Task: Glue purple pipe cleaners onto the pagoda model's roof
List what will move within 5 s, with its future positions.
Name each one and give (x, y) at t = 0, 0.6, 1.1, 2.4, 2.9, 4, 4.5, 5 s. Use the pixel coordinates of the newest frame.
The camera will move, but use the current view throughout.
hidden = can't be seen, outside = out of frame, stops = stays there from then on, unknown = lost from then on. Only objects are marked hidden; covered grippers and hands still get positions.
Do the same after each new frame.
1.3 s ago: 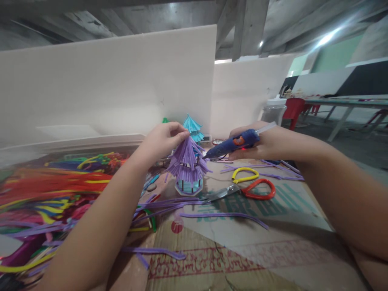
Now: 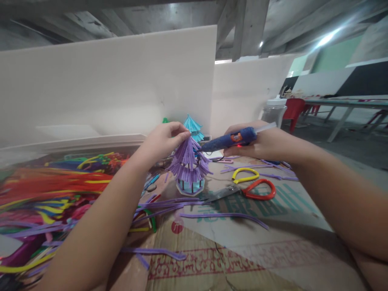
blue hot glue gun: (230, 141) (230, 139) (229, 138) (230, 137) (230, 136) hidden (218, 146) (218, 146)

